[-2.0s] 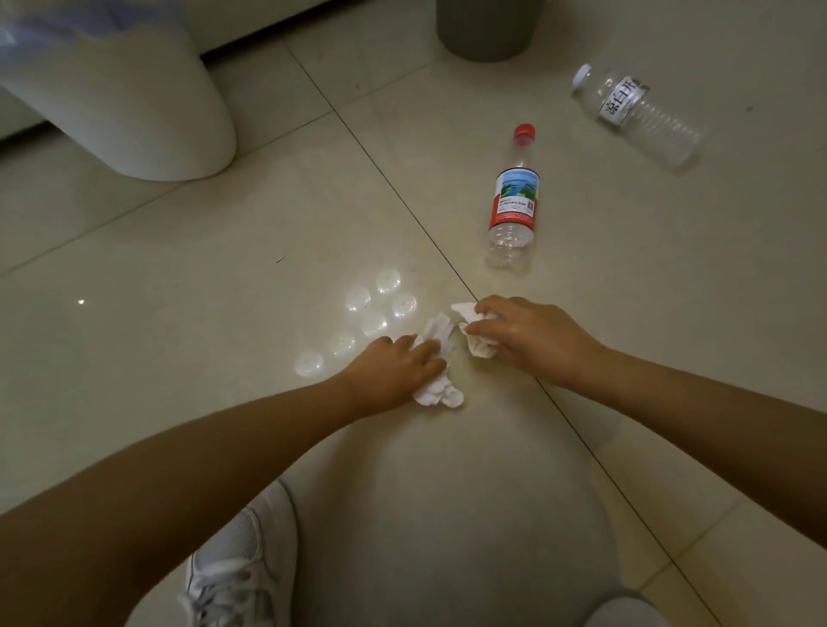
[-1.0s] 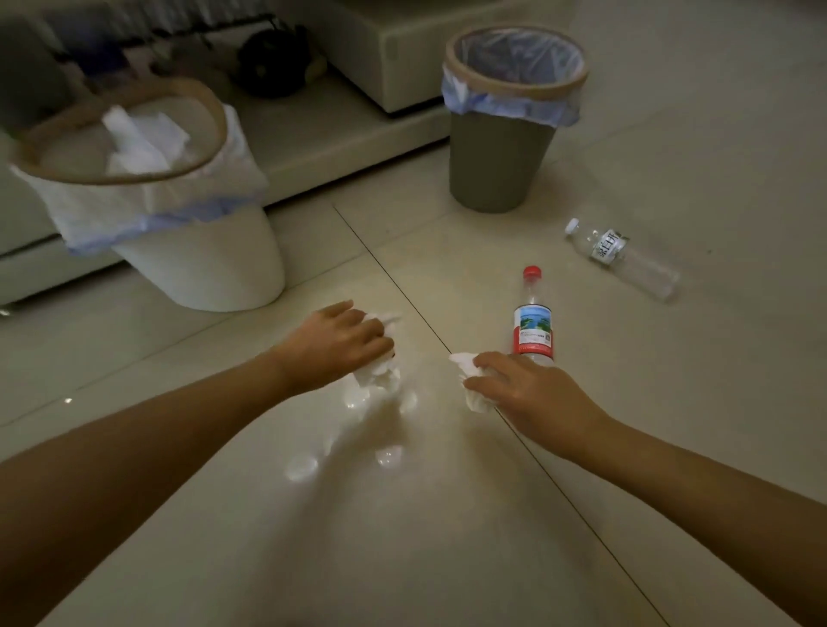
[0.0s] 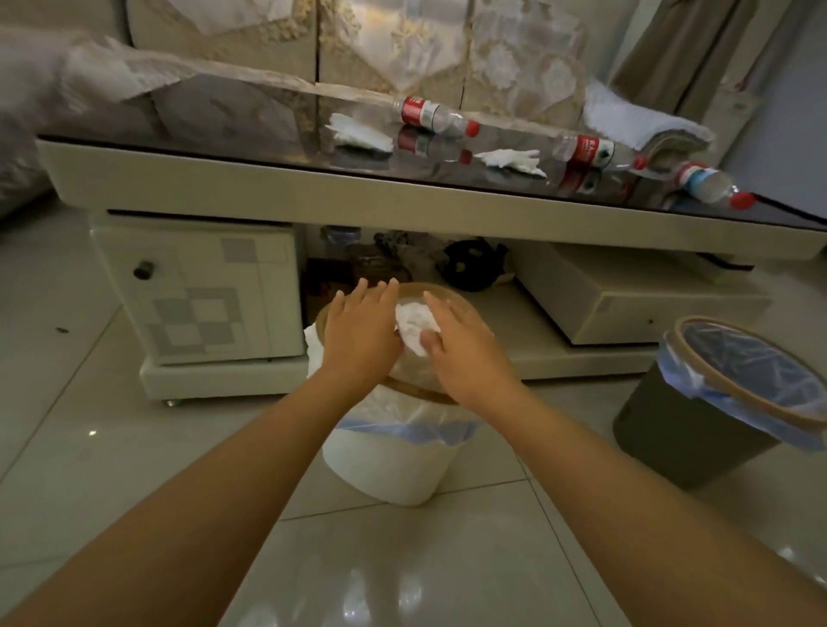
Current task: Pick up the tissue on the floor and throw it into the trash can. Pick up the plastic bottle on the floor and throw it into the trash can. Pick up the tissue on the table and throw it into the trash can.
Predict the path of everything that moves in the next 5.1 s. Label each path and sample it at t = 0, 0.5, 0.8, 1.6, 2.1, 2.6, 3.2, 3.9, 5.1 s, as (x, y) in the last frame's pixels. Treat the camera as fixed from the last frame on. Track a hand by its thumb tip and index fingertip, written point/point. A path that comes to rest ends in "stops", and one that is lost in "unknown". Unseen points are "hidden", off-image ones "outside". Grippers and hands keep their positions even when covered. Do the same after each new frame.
red-capped plastic bottle: outside outside outside outside outside outside outside (749, 333) hidden
white-capped clear plastic bottle: outside outside outside outside (814, 615) (798, 570) outside (756, 333) hidden
left hand: (399, 323)/(392, 273) (457, 331)/(458, 314) (583, 426)/(588, 393) outside/(748, 601) outside/(773, 560) outside/(808, 461) outside (756, 330)/(698, 289) (459, 161)/(432, 124)
right hand: (429, 328)/(425, 294) (474, 368)/(477, 336) (638, 482)/(631, 435) outside outside outside outside (740, 332)/(784, 291) (500, 166)/(512, 132)

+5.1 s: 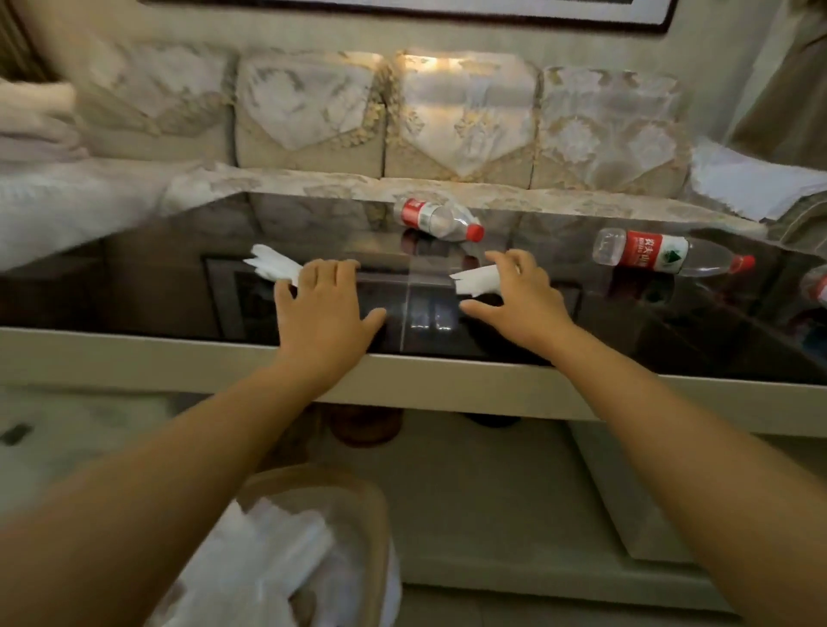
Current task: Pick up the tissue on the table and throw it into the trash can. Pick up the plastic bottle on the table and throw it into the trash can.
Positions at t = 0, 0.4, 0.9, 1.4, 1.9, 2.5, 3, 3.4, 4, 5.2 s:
folded white tissue: (275, 266) (275, 266) (314, 278) (221, 402) hidden hidden hidden hidden hidden hidden
wrinkled white tissue: (481, 279) (481, 279) (393, 284) (302, 396) (302, 546) hidden hidden hidden hidden hidden
red-capped plastic bottle: (669, 253) (669, 253) (669, 253) (669, 253) (669, 253) (669, 253) (669, 253) (669, 253) (669, 253) (534, 245)
left hand: (383, 303)/(350, 258) (331, 283)/(276, 232) (327, 280)/(322, 278) (263, 395)/(267, 377) outside/(281, 535) (301, 506)/(308, 445) (504, 341)/(480, 284) (531, 288)/(521, 236) (564, 260)/(551, 219) (505, 224)/(510, 207)
right hand: (463, 301)/(489, 251) (398, 293)/(401, 273) (390, 297)/(382, 293) (289, 449)/(282, 424) outside/(236, 588) (325, 511)/(319, 470) (521, 365)/(528, 318) (589, 296)/(595, 254) (621, 269)/(649, 216) (539, 230)/(554, 228)

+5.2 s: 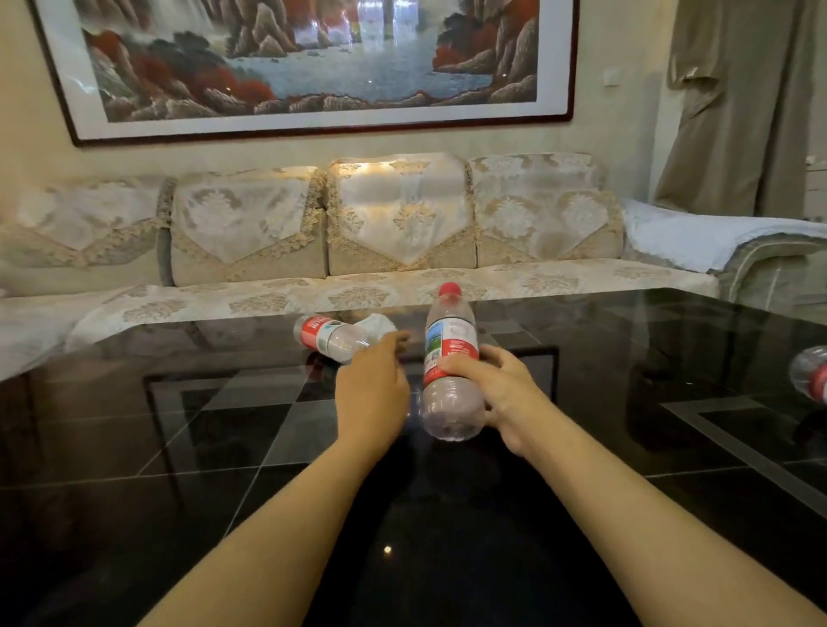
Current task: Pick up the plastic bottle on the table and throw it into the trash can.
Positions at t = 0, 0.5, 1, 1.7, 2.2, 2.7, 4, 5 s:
red-capped plastic bottle: (336, 339) (342, 340) (306, 370) (420, 470) outside outside outside outside
red-capped plastic bottle: (451, 365) (448, 336) (453, 334) (592, 405) outside outside outside outside
red-capped plastic bottle: (811, 375) (811, 375) (811, 375) (811, 375) (811, 375) (811, 375) (811, 375) (535, 336)
left hand: (399, 352)/(403, 328) (338, 360)/(361, 316) (352, 382)/(341, 326) (497, 495)/(455, 336) unknown
right hand: (436, 362)/(465, 346) (425, 370)/(472, 307) (430, 369)/(476, 306) (598, 547)/(641, 368) unknown

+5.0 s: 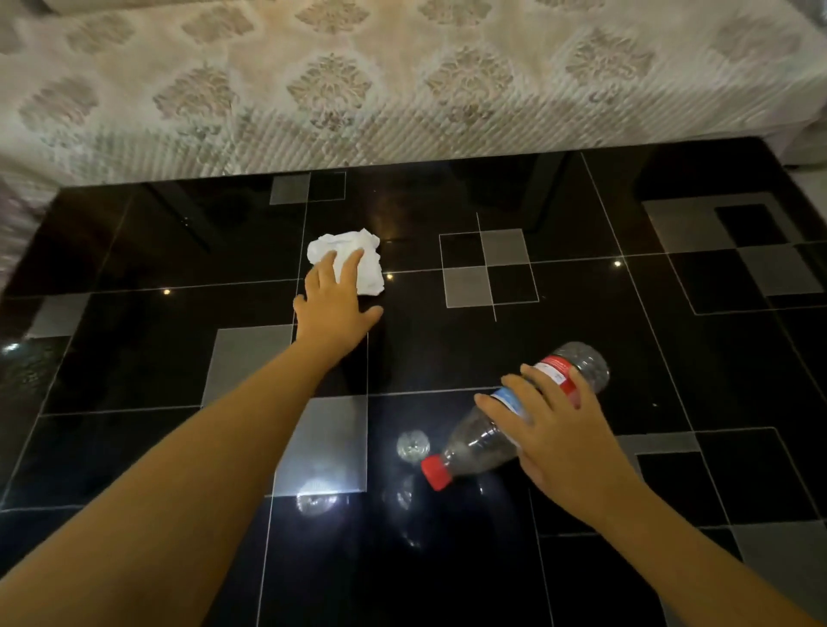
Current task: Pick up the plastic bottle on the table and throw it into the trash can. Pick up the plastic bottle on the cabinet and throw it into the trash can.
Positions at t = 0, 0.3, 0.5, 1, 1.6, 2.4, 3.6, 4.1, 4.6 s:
red-capped plastic bottle: (514, 414) (487, 378) (485, 389) (494, 483) outside outside outside stops
crumpled white tissue: (346, 261) (346, 261) (345, 260) (378, 344) outside hidden hidden hidden hidden
left hand: (380, 307)/(356, 248) (376, 286)/(369, 232) (370, 283)/(361, 234) (359, 360)/(370, 340) outside outside outside unknown
right hand: (534, 480)/(500, 412) (503, 431)/(475, 368) (501, 435)/(469, 376) (510, 527)/(474, 465) outside outside outside unknown

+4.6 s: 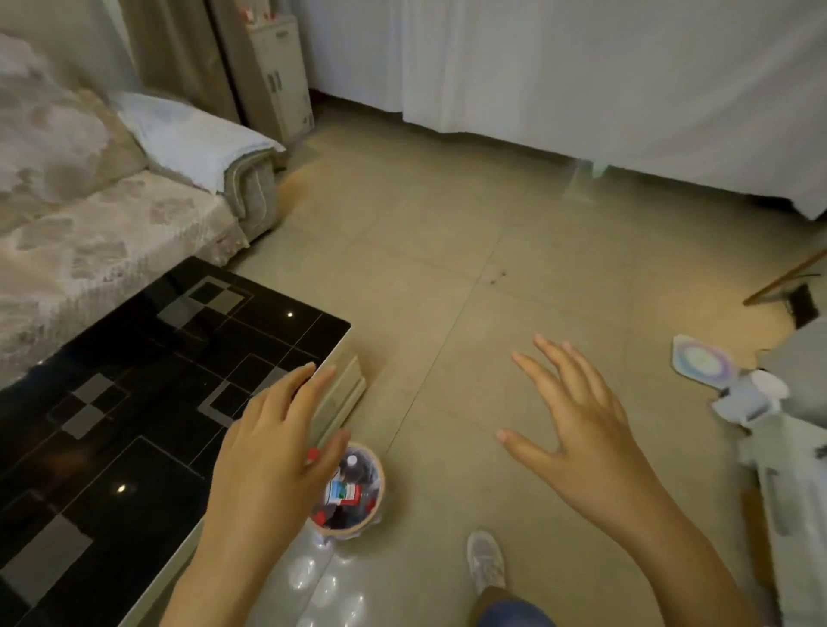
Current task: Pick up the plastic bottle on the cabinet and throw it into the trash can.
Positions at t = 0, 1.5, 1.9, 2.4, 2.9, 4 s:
left hand: (349, 433)/(326, 363) (494, 117)/(484, 92) (455, 86)/(445, 67) (388, 65)/(375, 51) (373, 36)/(368, 21) (296, 5)/outside
right hand: (497, 429)/(513, 346) (536, 111)/(539, 85) (489, 83)/(489, 62) (430, 59)/(427, 43) (394, 38)/(394, 26) outside

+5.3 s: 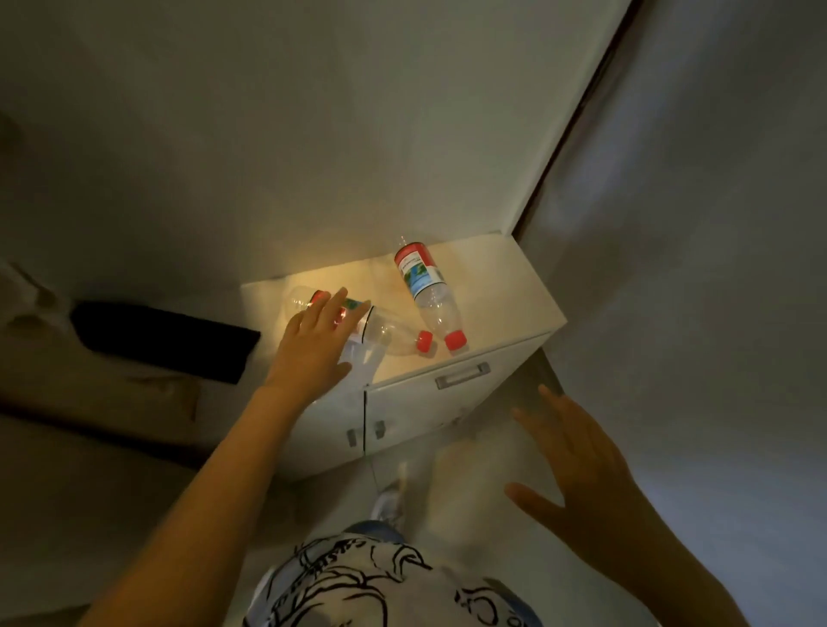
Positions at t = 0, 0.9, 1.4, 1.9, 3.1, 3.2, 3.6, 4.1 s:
red-capped plastic bottle: (359, 321) (325, 351) (323, 360) (336, 391) hidden hidden hidden hidden
red-capped plastic bottle: (428, 290) (427, 290) (423, 295) (409, 312) hidden hidden hidden hidden
left hand: (354, 363)/(362, 299) (322, 367)/(311, 313) (337, 371)/(300, 330) (380, 403)/(318, 395) unknown
right hand: (501, 494)/(514, 406) (437, 320)/(407, 275) (450, 291)/(396, 287) (432, 324)/(389, 305) unknown

